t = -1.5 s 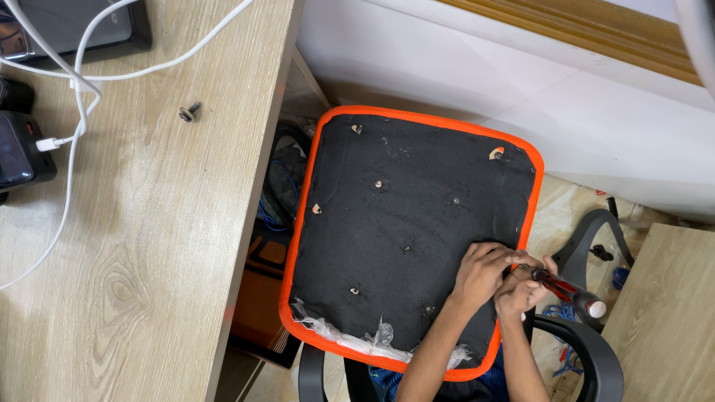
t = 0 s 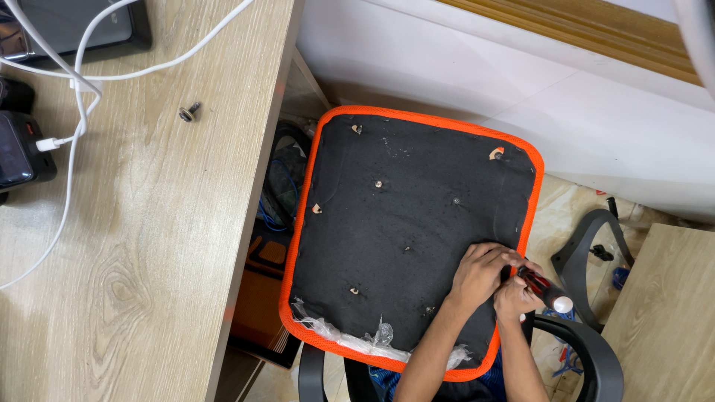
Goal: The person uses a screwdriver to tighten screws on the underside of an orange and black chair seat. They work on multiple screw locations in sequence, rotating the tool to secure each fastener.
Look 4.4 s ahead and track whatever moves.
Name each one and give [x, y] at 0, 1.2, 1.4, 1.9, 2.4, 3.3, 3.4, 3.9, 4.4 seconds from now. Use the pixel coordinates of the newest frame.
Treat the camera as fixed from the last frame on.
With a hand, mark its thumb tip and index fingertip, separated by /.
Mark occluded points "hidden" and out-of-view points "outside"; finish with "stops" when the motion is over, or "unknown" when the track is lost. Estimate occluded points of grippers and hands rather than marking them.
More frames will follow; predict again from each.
orange and black chair seat: [411, 240] [432, 238] [437, 240] [480, 244] [487, 242] [486, 240] [486, 240] [484, 241] [481, 245]
red and black screwdriver: [538, 286] [497, 233] [503, 233] [555, 239] [446, 284] [408, 308] [408, 308] [452, 281] [440, 300]
left hand: [497, 266]/[509, 258] [321, 218]/[309, 218] [329, 219]/[312, 220] [383, 219]/[363, 225] [389, 223]/[387, 207] [376, 217]/[383, 213] [377, 217]/[383, 212] [400, 217]/[369, 196] [393, 229]/[364, 213]
right hand: [517, 274]/[526, 262] [503, 249]/[510, 240] [511, 252]/[518, 242] [560, 254]/[566, 249] [466, 287]/[465, 280] [426, 317]/[430, 301] [426, 317]/[431, 303] [465, 282]/[466, 275] [458, 306]/[458, 293]

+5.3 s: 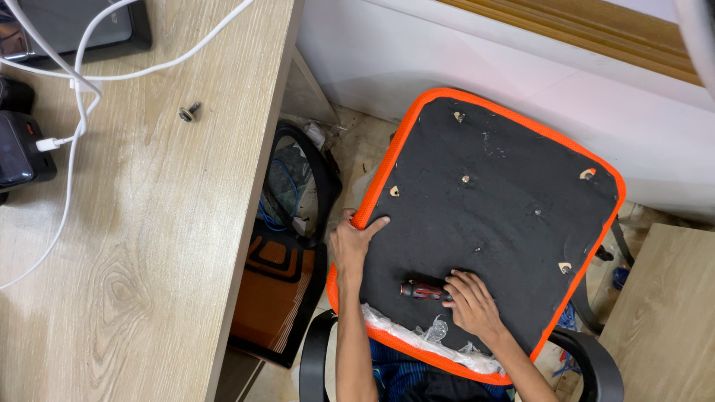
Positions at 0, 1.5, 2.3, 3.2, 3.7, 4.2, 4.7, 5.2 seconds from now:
red and black screwdriver: [429, 291] [529, 323] [516, 341] [533, 354] [535, 346] [528, 352] [530, 362] [532, 335]
left hand: [388, 220]/[357, 216] [486, 277]/[494, 271] [496, 322]/[510, 304] [488, 321]/[494, 322] [480, 320]/[486, 322] [486, 321]/[494, 320] stops
right hand: [444, 296]/[447, 285] [510, 325]/[499, 318] [490, 324]/[495, 324] [519, 349]/[513, 342] [507, 346]/[520, 348] [502, 343]/[512, 351] [512, 352]/[511, 347] [510, 336]/[522, 324]

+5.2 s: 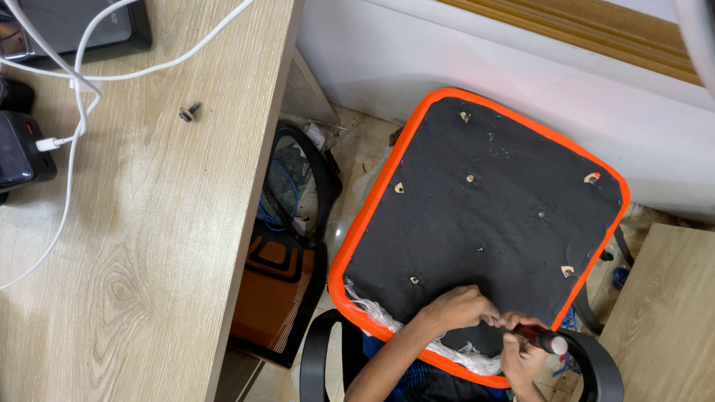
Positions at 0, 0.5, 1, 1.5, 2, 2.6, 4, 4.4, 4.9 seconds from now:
red and black screwdriver: [532, 335] [517, 346] [514, 366] [523, 366] [532, 366] [534, 369] [507, 359] [521, 361] [518, 337]
right hand: [510, 337]/[522, 324] [491, 341]/[501, 332] [505, 394]/[509, 374] [506, 377]/[518, 371] [517, 351]/[518, 358] [522, 368]/[532, 360] [489, 377]/[491, 356] [508, 355]/[524, 348] [506, 343]/[513, 323]

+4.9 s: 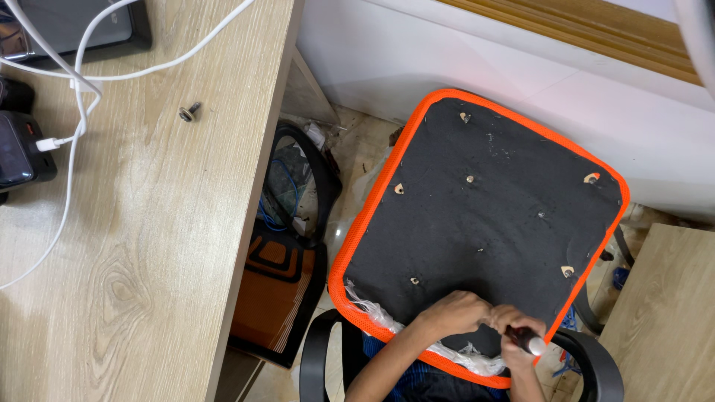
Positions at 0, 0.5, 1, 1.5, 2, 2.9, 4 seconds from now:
orange and black chair seat: [478, 237] [477, 237] [476, 237] [466, 237] stops
red and black screwdriver: [518, 336] [515, 342] [524, 349] [519, 349] [510, 340] [509, 336] [529, 328]
right hand: [506, 342]/[513, 323] [492, 350]/[501, 331] [522, 375]/[508, 349] [513, 361]/[514, 335] [495, 338]/[507, 328] [499, 350]/[497, 327] [518, 339]/[517, 312]

